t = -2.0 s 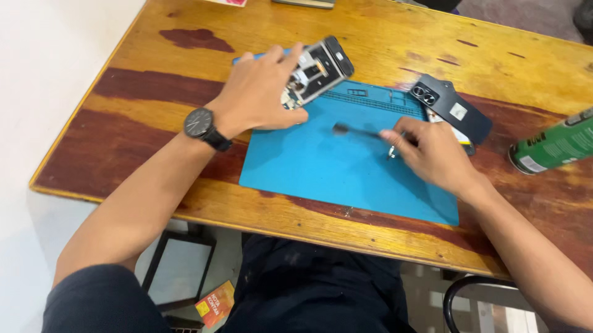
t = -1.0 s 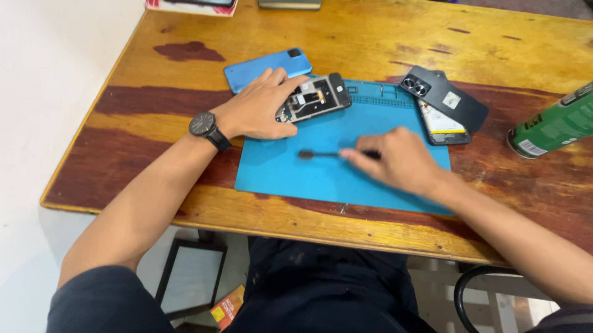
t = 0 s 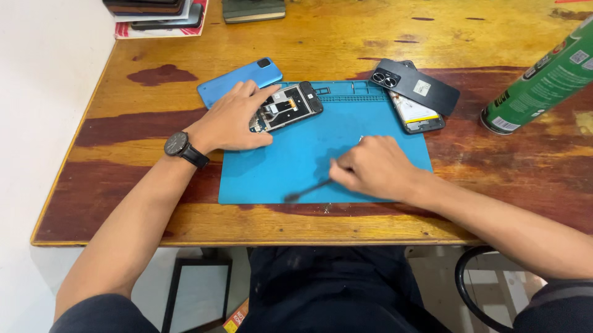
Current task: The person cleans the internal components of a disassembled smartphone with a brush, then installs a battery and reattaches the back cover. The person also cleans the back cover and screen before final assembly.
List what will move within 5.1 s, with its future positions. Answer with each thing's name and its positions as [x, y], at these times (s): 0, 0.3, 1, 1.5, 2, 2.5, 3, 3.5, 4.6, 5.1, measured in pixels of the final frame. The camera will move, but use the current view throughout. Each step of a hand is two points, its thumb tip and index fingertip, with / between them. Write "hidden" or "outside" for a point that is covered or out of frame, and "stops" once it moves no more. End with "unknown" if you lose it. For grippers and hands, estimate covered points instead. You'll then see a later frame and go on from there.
disassembled smartphone: [280, 109] [279, 111] [277, 111] [283, 109] [282, 106] [282, 109] [298, 120] [299, 120] [298, 125] [300, 125]
black cleaning brush: [323, 183] [325, 138] [287, 179] [368, 132] [385, 138] [372, 159] [370, 154] [382, 149] [388, 155] [391, 133]
left hand: [266, 139]/[276, 84] [267, 141]/[276, 87] [268, 139]/[274, 87] [283, 136]/[279, 86] [283, 134]/[277, 86] [280, 137]/[273, 80] [290, 148]/[293, 93] [291, 148]/[294, 96] [293, 151]/[295, 103] [294, 152]/[295, 103]
right hand: [334, 166]/[355, 176] [332, 135]/[347, 140] [313, 179]/[288, 180] [375, 115]/[390, 121] [393, 123]/[413, 126] [378, 141]/[404, 138] [379, 134]/[399, 137] [388, 131]/[407, 131] [389, 142]/[399, 139] [395, 114]/[426, 127]

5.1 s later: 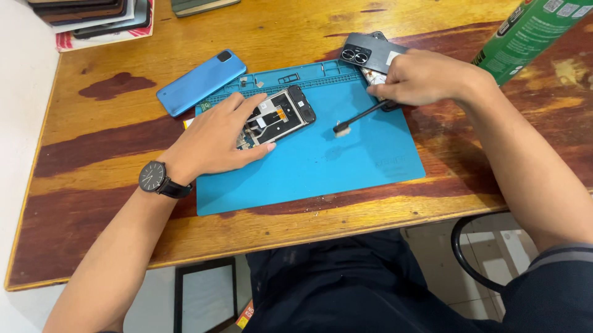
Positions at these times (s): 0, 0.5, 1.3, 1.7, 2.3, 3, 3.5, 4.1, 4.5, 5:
black cleaning brush: [370, 111] [364, 118] [346, 133] [329, 152] [330, 138] [344, 141] [350, 158] [352, 141] [351, 145] [357, 137]
right hand: [371, 90]/[405, 99] [367, 102]/[401, 109] [357, 113]/[371, 109] [340, 128]/[353, 127] [337, 114]/[346, 115] [353, 120]/[362, 121] [352, 133]/[370, 131] [354, 112]/[376, 113] [355, 114]/[376, 115] [360, 104]/[380, 106]

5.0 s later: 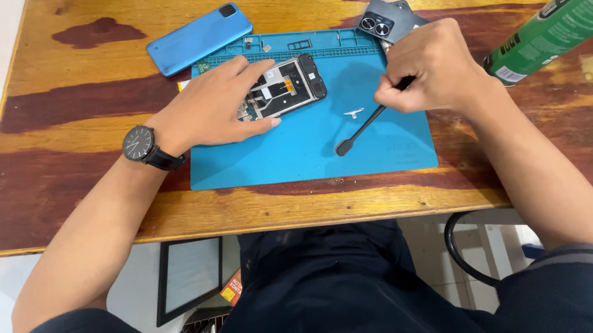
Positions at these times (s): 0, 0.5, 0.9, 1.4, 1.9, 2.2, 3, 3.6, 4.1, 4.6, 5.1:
black cleaning brush: [373, 117] [370, 98] [363, 120] [341, 104] [341, 106] [363, 98] [371, 144] [346, 156] [326, 182] [332, 131] [318, 142]
left hand: [274, 125]/[270, 61] [272, 124]/[268, 60] [272, 125]/[266, 62] [268, 123]/[267, 63] [271, 119]/[268, 60] [273, 119]/[273, 62] [276, 119]/[280, 68] [273, 121]/[277, 68] [272, 124]/[272, 68] [275, 123]/[275, 69] [268, 120]/[269, 64]
right hand: [382, 80]/[404, 85] [383, 69]/[399, 72] [373, 94]/[395, 93] [352, 76]/[375, 89] [349, 82]/[370, 92] [375, 80]/[391, 79] [370, 122]/[388, 117] [348, 123]/[380, 121] [325, 151]/[356, 149] [345, 108]/[366, 113] [327, 116]/[351, 124]

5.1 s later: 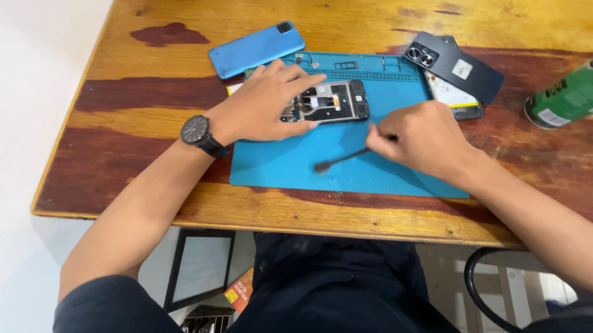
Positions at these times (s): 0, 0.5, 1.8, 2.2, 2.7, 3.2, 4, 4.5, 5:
disassembled smartphone: [321, 102] [318, 107] [316, 106] [330, 104] [333, 106] [331, 107] [326, 107] stops
black cleaning brush: [357, 154] [348, 125] [370, 156] [386, 135] [412, 131] [456, 123] [378, 157] [376, 149] [373, 141]
left hand: [312, 127]/[322, 76] [306, 96]/[316, 72] [309, 136]/[317, 87] [318, 135]/[327, 86] [318, 134]/[327, 91] [315, 133]/[326, 92] [307, 156]/[324, 90] [309, 151]/[323, 92] [308, 149]/[326, 90]
right hand: [370, 130]/[392, 141] [358, 106]/[378, 122] [376, 136]/[397, 139] [398, 113]/[421, 121] [419, 114]/[435, 111] [464, 107]/[485, 106] [389, 133]/[399, 134] [389, 125]/[404, 128] [386, 116]/[402, 122]

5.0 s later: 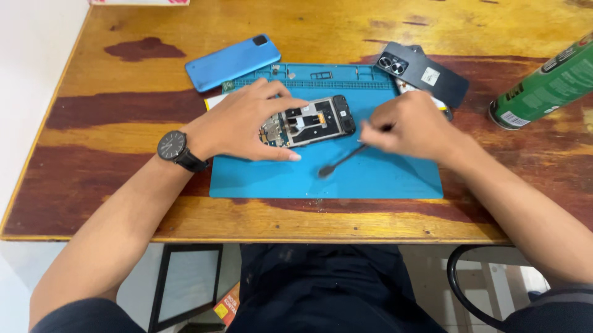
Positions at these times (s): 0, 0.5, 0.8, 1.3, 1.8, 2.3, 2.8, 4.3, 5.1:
disassembled smartphone: [307, 122] [311, 124] [311, 121] [319, 133] [319, 133] [319, 133] [319, 133] [319, 133] [313, 132]
black cleaning brush: [356, 152] [359, 159] [355, 150] [417, 51] [382, 85] [366, 83] [347, 81] stops
blue phone back cover: [233, 62] [233, 62] [233, 62] [233, 62] [240, 62] [335, 91] [433, 75] [413, 99] [413, 99]
white battery with yellow edge: [214, 103] [214, 103] [214, 103] [214, 103] [214, 103] [214, 103] [245, 108] [354, 169] [357, 120]
left hand: [293, 162]/[307, 105] [294, 165]/[298, 95] [294, 151]/[300, 94] [273, 97]/[265, 47] [245, 80]/[220, 32] [317, 130]/[311, 66] [255, 102]/[242, 61] [321, 176]/[329, 172] [299, 163]/[298, 118]
right hand: [366, 128]/[382, 133] [368, 137]/[386, 144] [360, 131]/[379, 137] [421, 58]/[439, 76] [391, 95]/[401, 89] [366, 132]/[375, 81] [440, 40]/[434, 41] [349, 193]/[345, 150] [339, 152]/[344, 93]

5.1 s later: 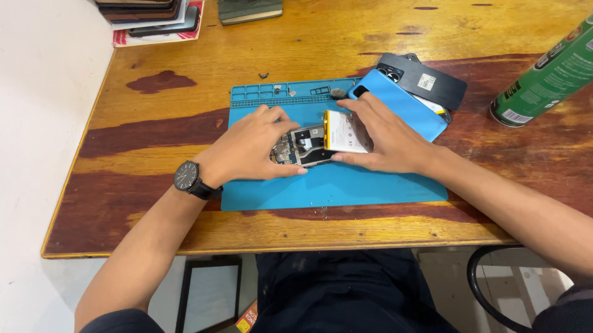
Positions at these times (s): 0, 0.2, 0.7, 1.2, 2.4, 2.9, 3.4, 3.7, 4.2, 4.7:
disassembled smartphone: [310, 146] [312, 156] [316, 161] [323, 165] [328, 170] [324, 170] [323, 173] [322, 179] [310, 179] [305, 178]
white battery with yellow edge: [348, 132] [352, 128] [380, 96] [378, 102] [372, 101] [364, 112] [348, 137] [338, 148] [328, 159] [325, 160]
left hand: [300, 177]/[296, 134] [295, 184]/[298, 138] [293, 194]/[303, 145] [293, 196]/[298, 147] [296, 198]/[299, 153] [291, 198]/[292, 153] [306, 197]/[295, 154] [307, 197]/[287, 159] [303, 196]/[293, 156] [294, 195]/[294, 157]
right hand: [337, 163]/[338, 107] [339, 156]/[341, 106] [358, 120]/[374, 77] [346, 132]/[364, 72] [354, 131]/[367, 82] [351, 144]/[359, 93] [342, 166]/[338, 117] [334, 187]/[328, 129] [327, 196]/[319, 144] [322, 194]/[320, 143]

